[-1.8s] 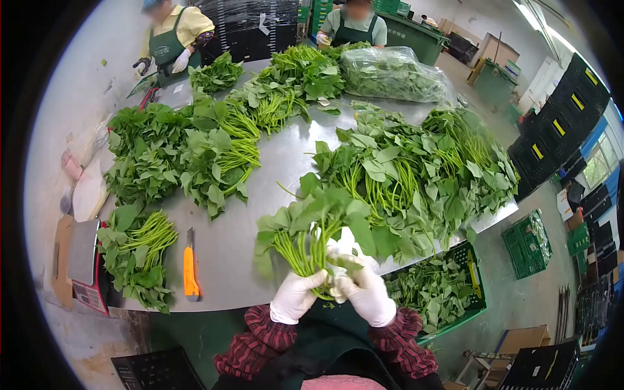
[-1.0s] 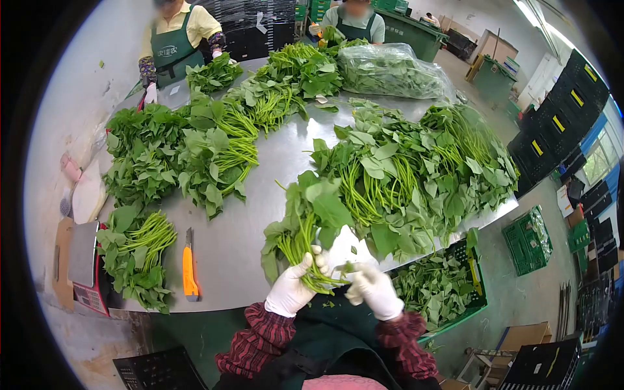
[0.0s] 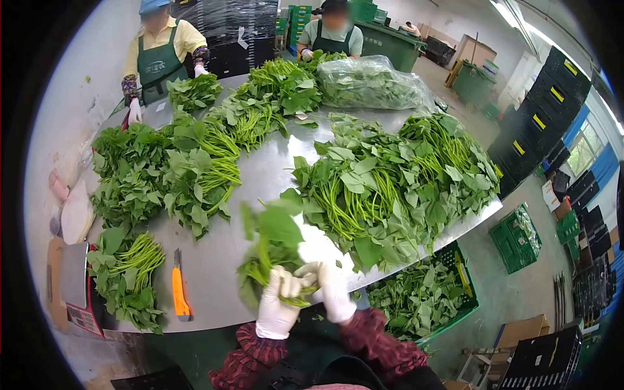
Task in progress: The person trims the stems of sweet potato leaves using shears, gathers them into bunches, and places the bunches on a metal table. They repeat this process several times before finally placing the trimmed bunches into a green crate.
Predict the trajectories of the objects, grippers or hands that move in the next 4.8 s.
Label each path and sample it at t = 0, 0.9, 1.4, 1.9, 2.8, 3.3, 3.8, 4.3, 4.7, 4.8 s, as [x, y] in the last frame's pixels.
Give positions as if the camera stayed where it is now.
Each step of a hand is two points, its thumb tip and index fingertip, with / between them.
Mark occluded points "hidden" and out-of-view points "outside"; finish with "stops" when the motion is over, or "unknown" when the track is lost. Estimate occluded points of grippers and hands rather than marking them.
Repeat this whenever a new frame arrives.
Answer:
bunch of sweet potato leaves: [271, 252] [264, 245] [265, 246] [244, 244] [234, 252] [257, 247] [201, 219] [227, 234] [143, 233] [170, 229]
left hand: [271, 270]/[280, 278] [296, 270]/[297, 266] [277, 268]/[290, 271] [262, 260]/[273, 262] [255, 265]/[258, 261] [277, 272]/[282, 261] [236, 262]/[238, 251] [244, 274]/[249, 266] [183, 267]/[186, 256] [204, 262]/[201, 255]
right hand: [307, 270]/[303, 271] [292, 278]/[303, 277] [309, 282]/[313, 292] [425, 250]/[408, 262] [351, 211]/[351, 218] [309, 284]/[309, 280] [315, 242]/[316, 235] [281, 238]/[284, 220] [295, 265]/[299, 272] [296, 268]/[301, 278]

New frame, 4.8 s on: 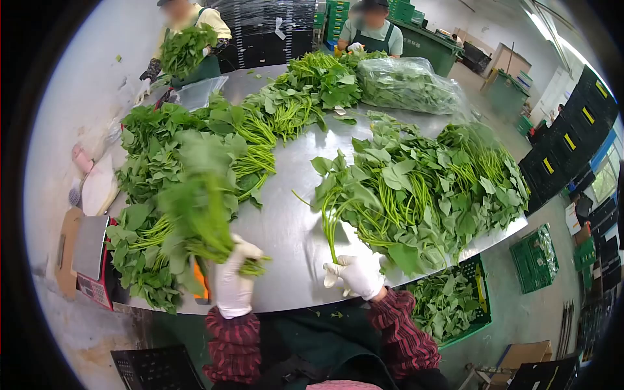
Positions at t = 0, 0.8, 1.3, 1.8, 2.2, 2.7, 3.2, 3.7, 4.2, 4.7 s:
bunch of sweet potato leaves: [203, 213] [312, 244] [266, 231] [265, 232] [292, 244] [297, 247] [261, 233] [267, 234] [259, 231] [263, 233]
left hand: [236, 250]/[233, 242] [322, 280]/[327, 271] [278, 262]/[287, 246] [290, 262]/[291, 256] [318, 274]/[320, 268] [323, 280]/[325, 273] [296, 270]/[291, 249] [296, 266]/[295, 258] [285, 259]/[287, 250] [289, 264]/[289, 255]
right hand: [326, 264]/[329, 274] [330, 283]/[330, 287] [397, 225]/[408, 227] [371, 242]/[376, 252] [334, 285]/[330, 290] [337, 294]/[333, 298] [374, 238]/[376, 243] [332, 244]/[341, 247] [439, 240]/[420, 237] [352, 227]/[358, 229]

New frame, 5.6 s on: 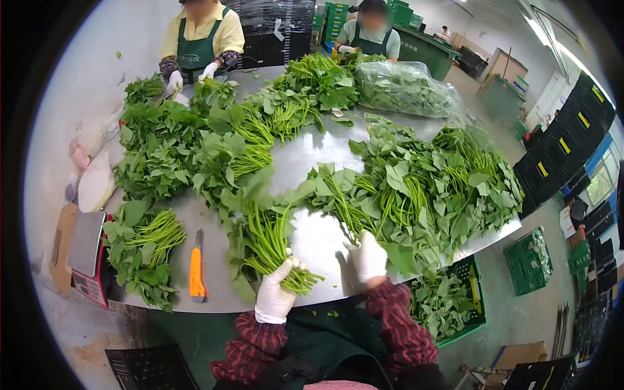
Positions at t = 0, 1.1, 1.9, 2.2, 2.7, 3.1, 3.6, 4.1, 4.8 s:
bunch of sweet potato leaves: [263, 234] [284, 228] [252, 223] [249, 224] [278, 232] [286, 233] [258, 218] [248, 234] [289, 290]
left hand: [287, 261]/[286, 250] [299, 265]/[302, 250] [278, 259]/[274, 246] [275, 260]/[274, 249] [299, 266]/[300, 254] [309, 273]/[309, 261] [280, 260]/[277, 249] [251, 251]/[248, 243] [312, 293]/[312, 283]
right hand: [349, 242]/[363, 238] [420, 243]/[403, 247] [373, 226]/[373, 226] [374, 217]/[377, 223] [332, 275]/[329, 271] [320, 278]/[326, 282] [454, 257]/[447, 261] [416, 263]/[414, 264] [353, 242]/[358, 239]

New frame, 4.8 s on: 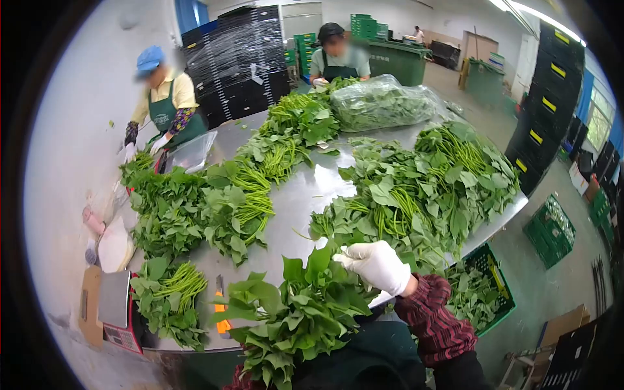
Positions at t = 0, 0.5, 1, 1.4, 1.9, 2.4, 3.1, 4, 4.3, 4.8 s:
bunch of sweet potato leaves: [297, 312] [306, 302] [281, 246] [312, 258] [324, 261] [340, 275] [256, 270] [283, 269] [277, 269] [277, 271]
left hand: [318, 312]/[317, 303] [320, 325]/[321, 317] [300, 298]/[301, 282] [320, 304]/[328, 293] [329, 308]/[338, 297] [340, 318]/[346, 302] [281, 289]/[273, 279] [310, 295]/[298, 284] stops
right hand: [338, 260]/[345, 257] [358, 242]/[360, 248] [366, 271]/[367, 283] [380, 269]/[383, 260] [342, 289]/[344, 294] [387, 285]/[391, 289] [370, 292]/[377, 288] [319, 269]/[323, 282] [336, 253]/[332, 268] [326, 265]/[334, 250]

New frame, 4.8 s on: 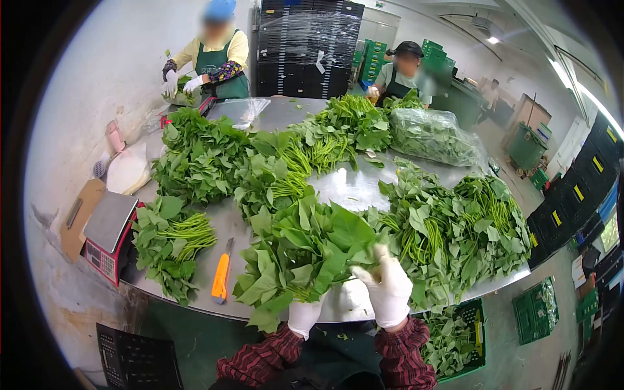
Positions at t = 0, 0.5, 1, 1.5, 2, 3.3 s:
bunch of sweet potato leaves: [304, 255] [307, 253] [311, 260] [286, 239] [307, 261] [213, 353]
left hand: [326, 290]/[323, 278] [325, 289]/[319, 276] [320, 291]/[323, 277] [311, 274]/[311, 260] [335, 294]/[335, 278] [217, 334]/[216, 319]
right hand: [366, 266]/[380, 254] [351, 284]/[365, 297] [360, 293]/[365, 295] [488, 283]/[489, 284] [317, 314]/[330, 285] [259, 272]/[268, 283]

